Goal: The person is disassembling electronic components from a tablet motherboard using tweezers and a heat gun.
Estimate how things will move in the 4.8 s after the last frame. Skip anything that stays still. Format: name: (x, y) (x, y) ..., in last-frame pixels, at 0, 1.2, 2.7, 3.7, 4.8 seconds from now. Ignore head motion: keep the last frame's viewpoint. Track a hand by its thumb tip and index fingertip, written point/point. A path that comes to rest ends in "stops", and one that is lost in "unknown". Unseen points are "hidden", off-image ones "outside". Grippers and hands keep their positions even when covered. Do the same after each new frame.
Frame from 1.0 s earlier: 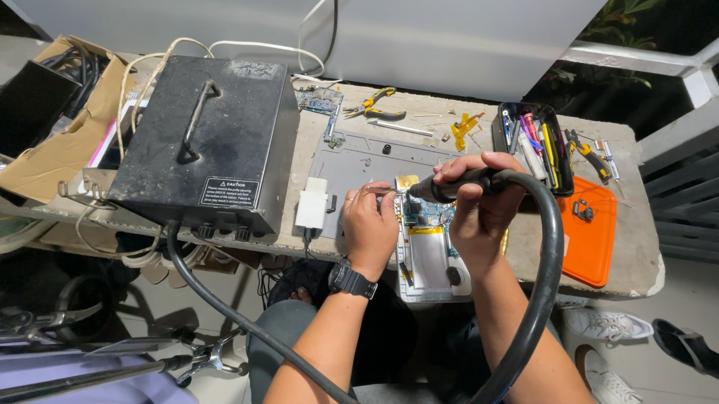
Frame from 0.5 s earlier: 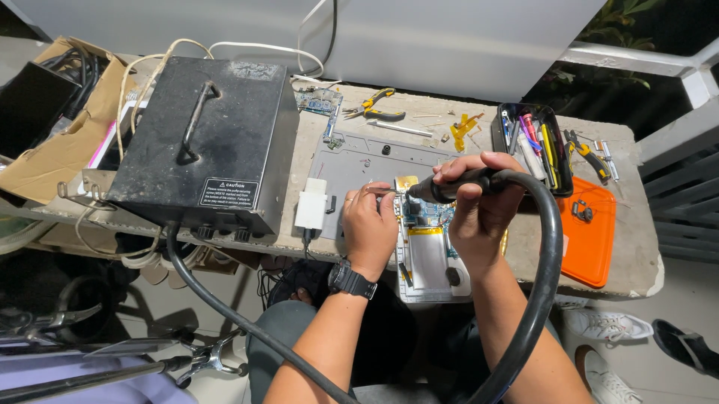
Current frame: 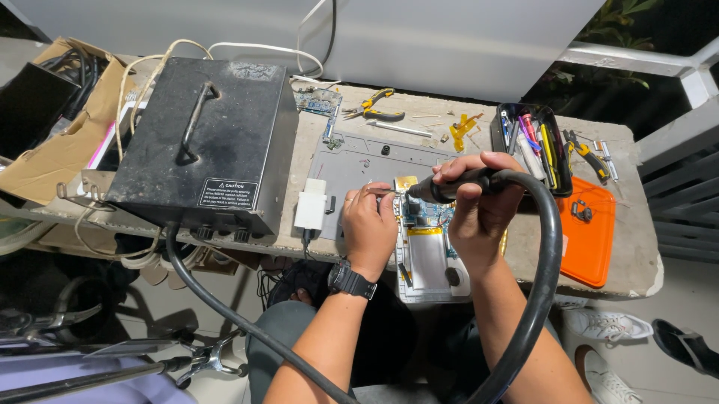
black hot air gun handpiece with hose: (455, 186) (199, 117) (87, 179) stops
metal tweezers: (382, 191) (380, 189) (375, 193) (365, 195) (362, 195)
left hand: (390, 193)/(388, 194) (389, 197)/(387, 190) (383, 198)/(384, 193) (376, 198)/(374, 198) (374, 198)/(369, 194)
right hand: (471, 189)/(487, 155) (126, 197)/(77, 211) (147, 293)/(103, 298) (492, 199)/(491, 191) (502, 201)/(500, 194)

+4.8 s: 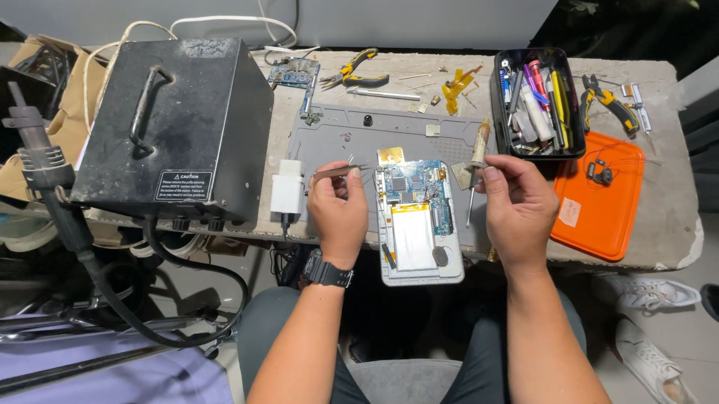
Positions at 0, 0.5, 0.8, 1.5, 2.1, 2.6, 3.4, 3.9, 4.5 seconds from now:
metal tweezers: (339, 171) (343, 175) (343, 180) (354, 189) (359, 189) (358, 189) (318, 193) (349, 184) (351, 174)
left hand: (352, 173)/(347, 170) (358, 175)/(349, 171) (363, 179)/(354, 174) (378, 189)/(370, 183) (380, 190)/(372, 185) (379, 190)/(372, 184) (319, 194)/(316, 193) (347, 194)/(343, 204) (347, 190)/(343, 199)
right hand: (492, 167)/(490, 159) (509, 165)/(507, 159) (509, 166)/(507, 160) (508, 165)/(506, 159) (503, 164)/(501, 158) (510, 165)/(506, 158) (459, 173)/(457, 164) (455, 173)/(452, 163) (471, 173)/(468, 164)

